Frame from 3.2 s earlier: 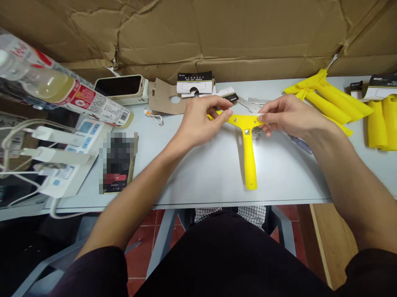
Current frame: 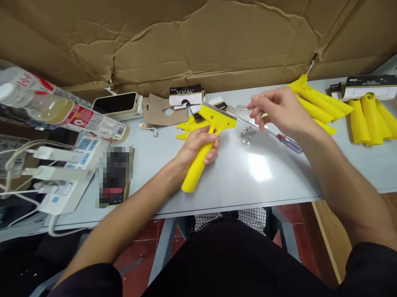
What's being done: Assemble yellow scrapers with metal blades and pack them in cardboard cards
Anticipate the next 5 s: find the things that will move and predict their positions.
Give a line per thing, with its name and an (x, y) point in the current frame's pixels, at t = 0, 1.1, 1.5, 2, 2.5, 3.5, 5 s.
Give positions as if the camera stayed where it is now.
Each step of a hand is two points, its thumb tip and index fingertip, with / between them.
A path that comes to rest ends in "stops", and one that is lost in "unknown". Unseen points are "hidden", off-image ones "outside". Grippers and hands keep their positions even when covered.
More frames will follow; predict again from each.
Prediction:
yellow scraper with metal blade: (207, 144) (207, 149) (207, 152) (211, 154) (210, 154) (205, 149) (208, 150)
small silver screw: hidden hidden (243, 132) (234, 139) (231, 136) (224, 127) (224, 129)
left hand: (221, 136)/(215, 139) (217, 141)/(214, 153) (219, 143)/(216, 153) (223, 146)/(219, 155) (223, 147)/(219, 155) (216, 138)/(212, 149) (219, 142)/(215, 151)
right hand: (245, 95)/(250, 113) (249, 133)/(247, 140) (245, 132)/(246, 134) (236, 140)/(237, 141) (228, 137)/(235, 132) (282, 139)/(279, 132) unknown

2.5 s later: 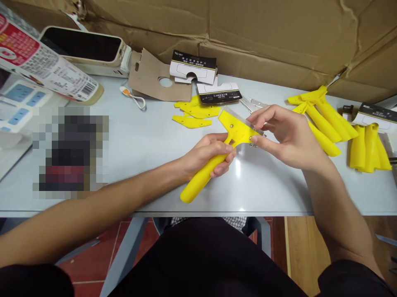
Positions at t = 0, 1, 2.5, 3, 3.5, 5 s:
yellow scraper with metal blade: (219, 153) (214, 145) (217, 147) stops
screwdriver with clear purple handle: hidden (291, 144) hidden (262, 133) (285, 119) (286, 109)
small silver screw: (250, 138) (243, 124) (243, 127) (242, 127) (241, 125) (243, 124)
left hand: (239, 149)/(229, 156) (232, 135)/(222, 146) (233, 141)/(225, 150) (234, 142)/(227, 148) (232, 138)/(223, 148) (233, 138)/(222, 146)
right hand: (248, 138)/(254, 134) (289, 149)/(288, 141) unknown

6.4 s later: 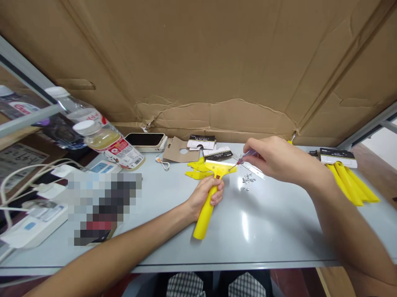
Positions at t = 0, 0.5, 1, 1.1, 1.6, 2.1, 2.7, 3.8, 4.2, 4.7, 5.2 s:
screwdriver with clear purple handle: (245, 158) (246, 160) (246, 160) (245, 159) (243, 163) (244, 161) (246, 161) (256, 172) (269, 176) (281, 182) hidden
left hand: (224, 181)/(218, 189) (225, 182)/(218, 189) (225, 183)/(219, 190) (226, 183)/(219, 190) (225, 183)/(219, 189) (226, 184)/(219, 189) (226, 184)/(220, 189) (227, 185)/(220, 191) (222, 177)/(221, 183) (219, 174)/(222, 174) (219, 174)/(222, 175)
right hand: (247, 157)/(251, 160) (246, 159)/(252, 163) (244, 157)/(254, 162) (243, 159)/(250, 161) (244, 158)/(258, 168) (247, 159)/(248, 159) (246, 161)/(252, 164) (255, 174)/(255, 178) (270, 182)/(267, 182) (283, 186)/(278, 182) (251, 177)/(246, 177)

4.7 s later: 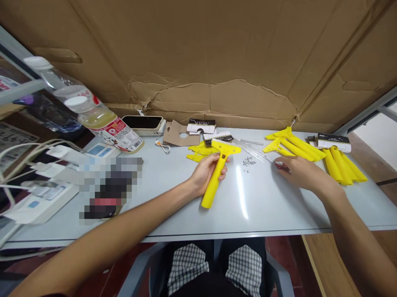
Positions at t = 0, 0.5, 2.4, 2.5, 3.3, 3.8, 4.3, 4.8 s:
yellow scraper with metal blade: (218, 169) (218, 169) (224, 175) (224, 176) (224, 176) (224, 176) (225, 177) (225, 179)
left hand: (221, 157)/(224, 156) (221, 157)/(224, 157) (234, 167)/(229, 166) (233, 167)/(230, 166) (234, 167)/(231, 166) (234, 167)/(231, 166) (235, 168)/(234, 165) (238, 171)/(239, 165)
right hand: (281, 169)/(277, 166) (252, 160)/(247, 160) (253, 165)/(253, 170) (254, 165)/(254, 169) (258, 164)/(255, 168) (255, 165)/(253, 168) (251, 159)/(251, 160) (246, 163)/(242, 165)

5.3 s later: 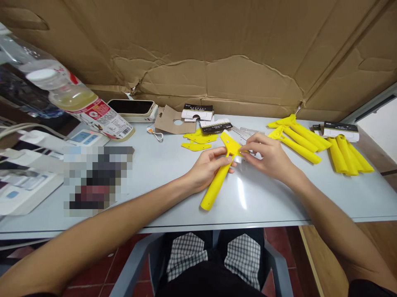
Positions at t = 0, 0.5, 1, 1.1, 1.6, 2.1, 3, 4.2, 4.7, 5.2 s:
yellow scraper with metal blade: (223, 169) (223, 168) (222, 169) (221, 164) (220, 165) (217, 155) (222, 162) (226, 177) (226, 176) (225, 169)
small silver screw: hidden hidden hidden hidden hidden hidden (255, 152) (243, 156) (238, 151) (233, 146)
left hand: (237, 160)/(238, 154) (236, 158)/(235, 155) (234, 157)/(226, 138) (236, 165)/(234, 145) (234, 162)/(241, 153) (224, 143)/(223, 133) (229, 149)/(228, 141) (241, 163)/(238, 158) (240, 164)/(238, 158) (233, 156)/(231, 149)
right hand: (245, 152)/(240, 153) (252, 151)/(238, 155) (244, 152)/(245, 143) (243, 151)/(244, 144) (243, 143)/(245, 145) (259, 153)/(254, 155) (259, 154)/(258, 157) (247, 155)/(245, 159) (241, 156)/(250, 155) (257, 140)/(264, 144)

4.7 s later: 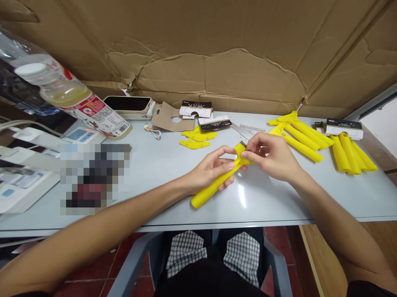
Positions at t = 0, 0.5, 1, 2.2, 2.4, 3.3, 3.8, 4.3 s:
yellow scraper with metal blade: (224, 175) (223, 168) (222, 167) (223, 168) (224, 169) (222, 165) stops
screwdriver with clear purple handle: hidden (293, 167) (289, 159) (258, 151) (258, 150) (249, 136) (240, 122) (243, 119)
small silver screw: (237, 149) (231, 144) (229, 142) (232, 145) (233, 145) (229, 143) stops
left hand: (238, 163)/(236, 156) (232, 154)/(230, 147) (229, 153)/(226, 147) (232, 155)/(229, 148) (232, 155)/(228, 149) (229, 151)/(226, 146) stops
right hand: (240, 154)/(249, 153) (257, 137)/(263, 142) (286, 158)/(285, 156) (255, 152)/(250, 151) (256, 152)/(249, 151) unknown

